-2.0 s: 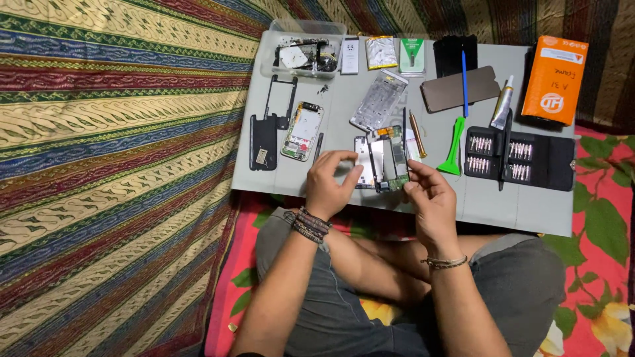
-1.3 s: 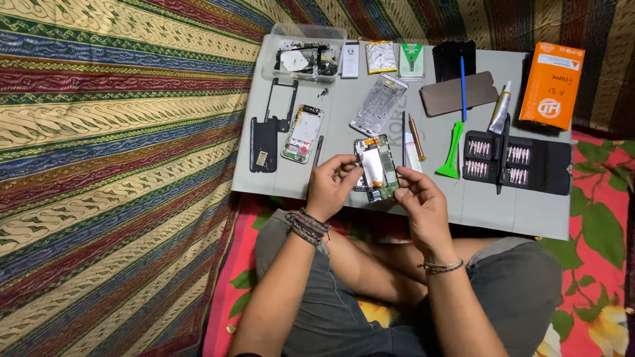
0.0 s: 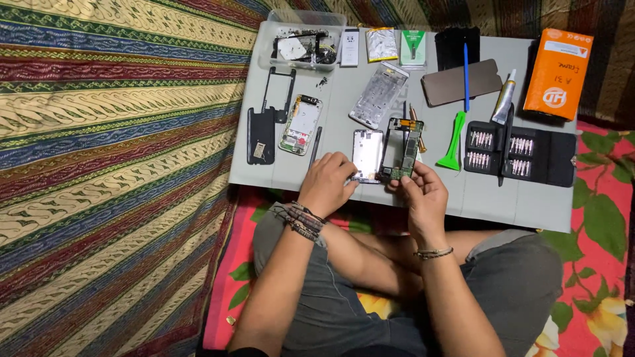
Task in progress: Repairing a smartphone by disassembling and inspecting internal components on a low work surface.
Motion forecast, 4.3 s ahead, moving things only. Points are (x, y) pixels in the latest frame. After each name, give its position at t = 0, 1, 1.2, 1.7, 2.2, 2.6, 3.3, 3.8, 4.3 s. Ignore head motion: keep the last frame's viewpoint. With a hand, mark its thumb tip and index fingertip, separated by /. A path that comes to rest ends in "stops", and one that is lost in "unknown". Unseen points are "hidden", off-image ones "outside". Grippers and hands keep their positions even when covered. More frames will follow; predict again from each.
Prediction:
black phone frame with green circuit board: (402, 152) (399, 152) (398, 151) (393, 152) (400, 152) (401, 153) (380, 151) (370, 146) (371, 156)
phone display panel with metal back and orange flex cable: (367, 157) (367, 153) (369, 149) (379, 152) (385, 156) (379, 155) (361, 141) (386, 151) (405, 160)
left hand: (354, 185)/(353, 175) (350, 173)/(353, 163) (354, 171)/(358, 160) (373, 180)/(367, 144) (387, 183)/(379, 154) (392, 188)/(381, 151) (375, 172)/(347, 133) (369, 168)/(372, 152) (375, 183)/(378, 157)
right hand: (404, 178)/(411, 162) (403, 182)/(409, 162) (402, 181)/(409, 163) (398, 183)/(409, 160) (401, 182)/(411, 161) (401, 185)/(412, 162) (383, 177)/(390, 158) (393, 164)/(392, 151) (402, 169)/(401, 162)

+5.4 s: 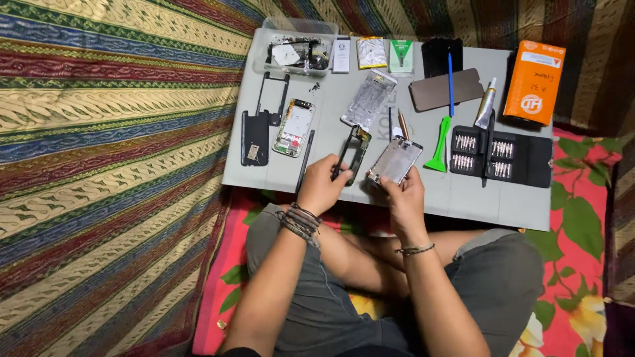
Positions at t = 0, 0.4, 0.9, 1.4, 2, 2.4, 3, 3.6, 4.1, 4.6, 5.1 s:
black phone frame with green circuit board: (352, 155) (353, 139) (377, 156) (393, 173) (396, 173) (399, 176) (402, 180) (397, 177) stops
phone display panel with metal back and orange flex cable: (395, 162) (413, 153) (446, 168) (446, 181) (448, 186) (449, 188) (452, 192) (453, 195) (454, 195) (450, 197) (447, 197)
left hand: (350, 174)/(346, 169) (347, 154)/(347, 144) (367, 186)/(363, 166) (386, 208)/(386, 185) (395, 210)/(388, 186) (397, 207)/(388, 187) (397, 208)/(389, 191) (399, 209)/(389, 192) (399, 214)/(388, 192) (401, 214)/(388, 194) (394, 208)/(385, 194)
right hand: (382, 176)/(393, 165) (401, 172)/(413, 154) (417, 187)/(445, 160) (415, 199)/(456, 169) (408, 202)/(458, 174) (410, 203)/(461, 178) (412, 202)/(467, 184) (409, 198)/(466, 184) (413, 202)/(471, 188) (411, 205)/(468, 193) (407, 203)/(465, 190)

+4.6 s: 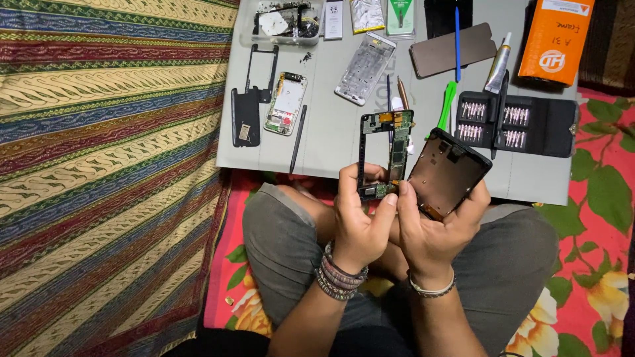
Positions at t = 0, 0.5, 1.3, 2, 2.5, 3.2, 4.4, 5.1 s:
phone display panel with metal back and orange flex cable: (447, 175) (444, 175) (444, 171) (450, 176) (447, 186) (432, 191) (434, 197) (418, 195)
left hand: (390, 195)/(376, 174) (383, 188)/(374, 173) (381, 193)/(371, 176) (386, 203)/(376, 180) (384, 201)/(371, 180) (378, 201)/(369, 181) (386, 206)/(372, 180) (381, 200)/(374, 181)
right hand: (406, 185)/(467, 170) (400, 183)/(463, 166) (418, 179)/(443, 170) (427, 187)/(448, 185) (426, 197)/(450, 185) (439, 215)/(430, 175) (433, 231)/(437, 178) (410, 221)/(425, 169)

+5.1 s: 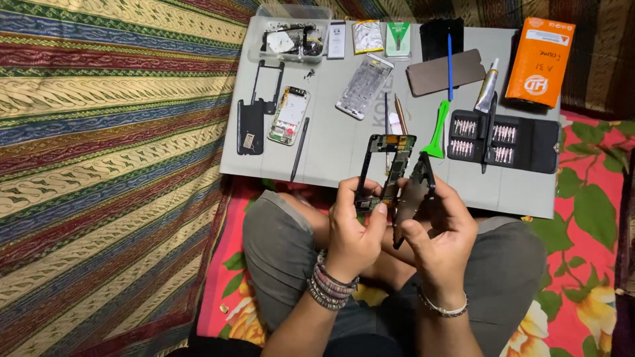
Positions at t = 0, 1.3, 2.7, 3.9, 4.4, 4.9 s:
black phone frame with green circuit board: (384, 173) (392, 178) (397, 182) (398, 189) stops
phone display panel with metal back and orange flex cable: (414, 199) (428, 203) (431, 212) (430, 221) (428, 223) (431, 218)
left hand: (379, 205)/(373, 186) (384, 210)/(377, 194) (390, 211)/(378, 195) (393, 218)/(379, 202) (390, 219)/(378, 203) (387, 218)/(377, 201)
right hand: (406, 222)/(421, 176) (417, 235)/(436, 187) (417, 253)/(448, 190) (419, 267)/(450, 195) (416, 270)/(462, 195) (421, 262)/(462, 189)

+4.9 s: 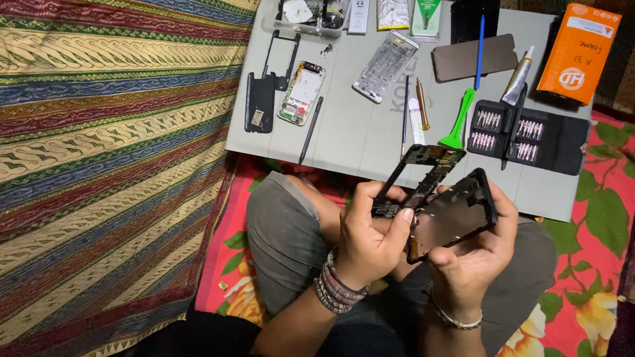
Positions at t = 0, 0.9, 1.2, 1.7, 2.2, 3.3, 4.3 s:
black phone frame with green circuit board: (417, 180) (410, 176) (415, 178) (419, 183) (413, 179) (409, 176) (350, 161)
phone display panel with metal back and orange flex cable: (451, 215) (446, 203) (445, 207) (444, 214) (445, 205) (447, 195) (383, 156)
left hand: (404, 212)/(395, 193) (402, 209)/(395, 192) (408, 210)/(399, 193) (408, 211)/(402, 201) (401, 208)/(398, 196) (403, 208)/(394, 189) (353, 167)/(366, 151)
right hand: (439, 262)/(487, 186) (438, 226)/(461, 170) (431, 235)/(464, 172) (425, 248)/(463, 177) (436, 226)/(452, 182) (466, 208)/(454, 186) (401, 150)/(394, 161)

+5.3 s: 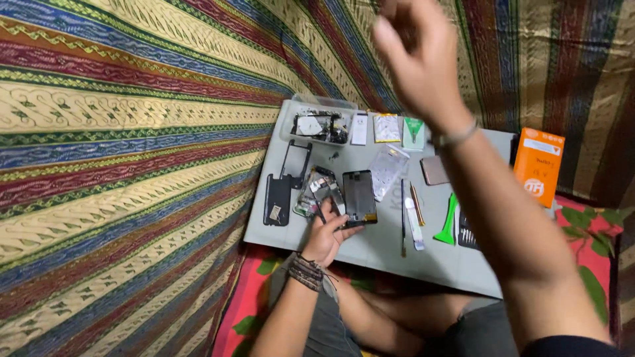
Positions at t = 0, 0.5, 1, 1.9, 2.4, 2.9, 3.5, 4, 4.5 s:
black phone frame with green circuit board: (326, 198) (327, 194) (328, 197) (385, 220) (384, 228) (392, 233) (399, 238) stops
phone display panel with metal back and orange flex cable: (359, 196) (360, 195) (359, 197) (429, 229) (434, 235) (436, 241) (443, 248) stops
left hand: (346, 215)/(342, 195) (346, 214)/(343, 193) (345, 215)/(344, 194) (405, 251)/(398, 224) (390, 259)/(392, 228) (398, 269)/(395, 224) (399, 271)/(389, 218) stops

